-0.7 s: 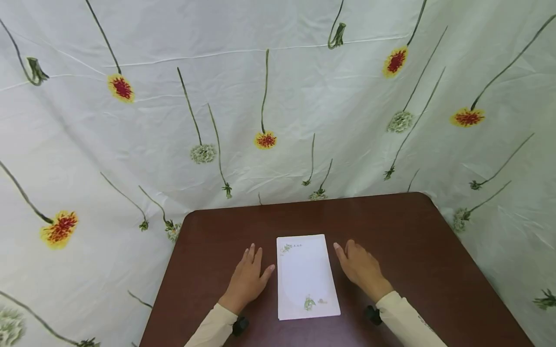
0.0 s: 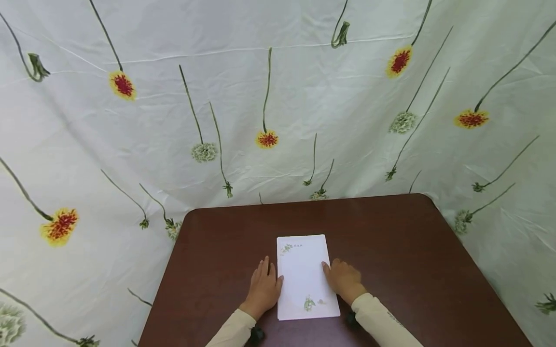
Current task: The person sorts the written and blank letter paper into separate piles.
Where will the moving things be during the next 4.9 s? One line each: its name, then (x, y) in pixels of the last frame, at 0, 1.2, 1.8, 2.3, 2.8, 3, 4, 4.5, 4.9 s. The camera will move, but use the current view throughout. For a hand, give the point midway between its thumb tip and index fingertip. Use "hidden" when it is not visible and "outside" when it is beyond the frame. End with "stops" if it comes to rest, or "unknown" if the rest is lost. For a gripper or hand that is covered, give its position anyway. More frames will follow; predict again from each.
written floral letter sheet: (307, 276) (304, 273) (268, 269) (239, 280) stops
left hand: (266, 269) (269, 264) (232, 262) (203, 274) (196, 281) (197, 283) (241, 269) (269, 272) (270, 272)
right hand: (319, 267) (313, 264) (279, 265) (252, 277) (249, 277) (249, 278) (293, 258) (318, 265) (313, 267)

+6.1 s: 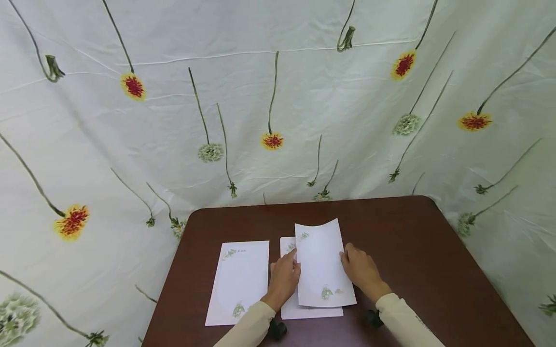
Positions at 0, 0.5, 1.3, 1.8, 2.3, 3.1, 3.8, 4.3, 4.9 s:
blank floral letter sheet: (322, 264) (356, 258) (376, 267) (376, 270) stops
left hand: (287, 256) (318, 252) (340, 265) (344, 271) (342, 272) (340, 273) (280, 258) (276, 265) (275, 265)
right hand: (333, 256) (367, 251) (388, 261) (389, 263) (386, 264) (387, 264) (336, 257) (324, 264) (320, 263)

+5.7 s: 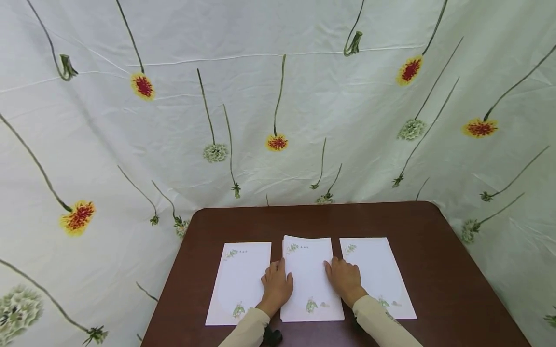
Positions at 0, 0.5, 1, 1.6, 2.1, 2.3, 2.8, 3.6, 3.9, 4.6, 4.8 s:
written floral letter sheet: (309, 278) (310, 277) (310, 278) (310, 277) (310, 276) (309, 275) (310, 277) (308, 272) (297, 267) (256, 267) (251, 271)
left hand: (276, 264) (275, 262) (276, 264) (277, 265) (276, 261) (276, 262) (277, 263) (275, 257) (264, 252) (221, 256) (214, 259)
right hand: (319, 265) (321, 265) (321, 267) (321, 273) (322, 265) (322, 268) (321, 268) (318, 260) (307, 253) (270, 258) (264, 261)

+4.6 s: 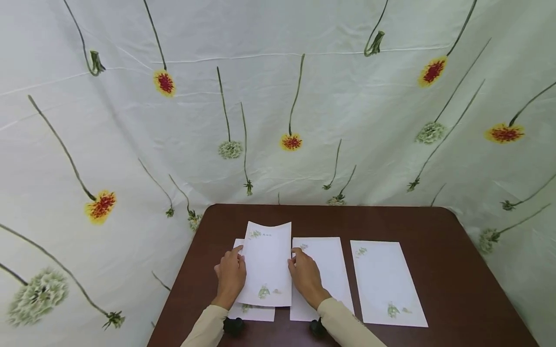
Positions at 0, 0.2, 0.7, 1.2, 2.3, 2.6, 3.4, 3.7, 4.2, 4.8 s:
written floral letter sheet: (266, 264) (261, 268) (254, 272) (252, 276) stops
blank floral letter sheet: (320, 278) (320, 278) (320, 278) (320, 278) (320, 278) (320, 278) (320, 278) (320, 278) (333, 279) (330, 278)
left hand: (232, 251) (226, 254) (219, 260) (218, 265) (239, 262) (260, 262) (285, 269) (286, 270) (286, 269) (286, 263)
right hand: (280, 256) (274, 258) (266, 262) (264, 268) (290, 262) (319, 257) (332, 265) stops

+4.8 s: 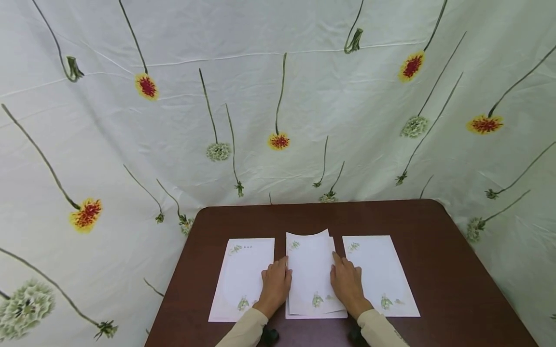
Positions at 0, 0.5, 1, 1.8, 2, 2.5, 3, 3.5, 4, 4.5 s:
blank floral letter sheet: (311, 273) (316, 267) (333, 262) (368, 265) (373, 269) (377, 271) stops
left hand: (278, 263) (282, 256) (298, 252) (334, 262) (340, 265) (345, 271) (346, 277) (345, 279) (336, 272) (299, 259)
right hand: (322, 259) (325, 252) (343, 248) (379, 253) (383, 255) (391, 259) (391, 263) (390, 264) (384, 264) (342, 254)

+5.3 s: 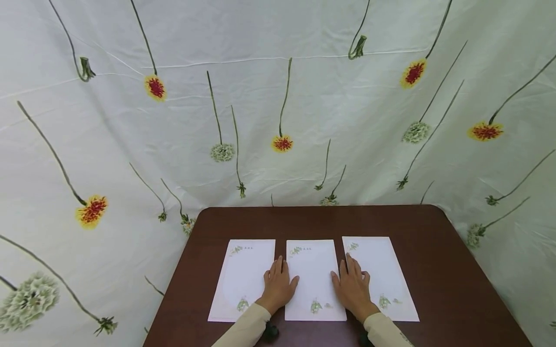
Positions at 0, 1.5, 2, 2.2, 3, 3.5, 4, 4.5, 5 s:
written floral letter sheet: (313, 279) (313, 278) (313, 280) (312, 279) (311, 277) (309, 276) (304, 274) (283, 269) (257, 271)
left hand: (280, 268) (282, 269) (280, 267) (278, 265) (276, 265) (273, 263) (269, 254) (248, 250) (224, 252)
right hand: (326, 265) (322, 263) (323, 262) (323, 262) (322, 262) (322, 261) (317, 258) (295, 254) (270, 258)

